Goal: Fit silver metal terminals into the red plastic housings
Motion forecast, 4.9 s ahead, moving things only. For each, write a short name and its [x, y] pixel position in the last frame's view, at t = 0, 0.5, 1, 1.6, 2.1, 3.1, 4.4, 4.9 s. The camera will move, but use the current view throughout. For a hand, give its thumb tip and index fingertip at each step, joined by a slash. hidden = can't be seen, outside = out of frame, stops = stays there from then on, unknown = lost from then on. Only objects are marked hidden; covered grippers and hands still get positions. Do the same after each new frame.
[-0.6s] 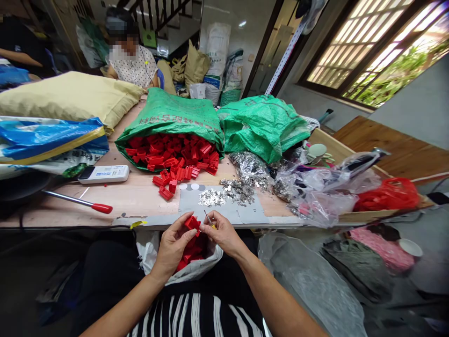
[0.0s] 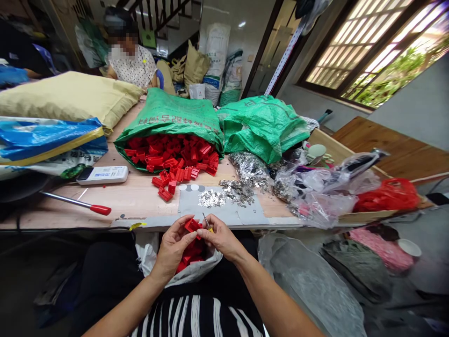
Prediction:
red plastic housing: [193, 226] [191, 220] [189, 213] [190, 213] [188, 217] [190, 227] hidden hidden
red plastic housing: [165, 195] [165, 195] [165, 195] [165, 195] [165, 195] [165, 195] [159, 197] [190, 216]
small yellow-handled screwdriver: [207, 224] [205, 218] [199, 219] [197, 220] [199, 219] [202, 223] [252, 209] [248, 204]
left hand: [195, 232]/[192, 216] [195, 226]/[192, 215] [192, 221]/[196, 209] [193, 221]/[197, 209] [191, 224]/[194, 212] [185, 222]/[190, 221] [167, 199]/[157, 186] [193, 224]/[188, 205]
right hand: [198, 229]/[204, 228] [202, 221]/[199, 219] [203, 222]/[198, 221] [202, 222]/[198, 223] [203, 224]/[198, 220] [200, 229]/[195, 222] [252, 212]/[251, 209] [246, 207]/[244, 206]

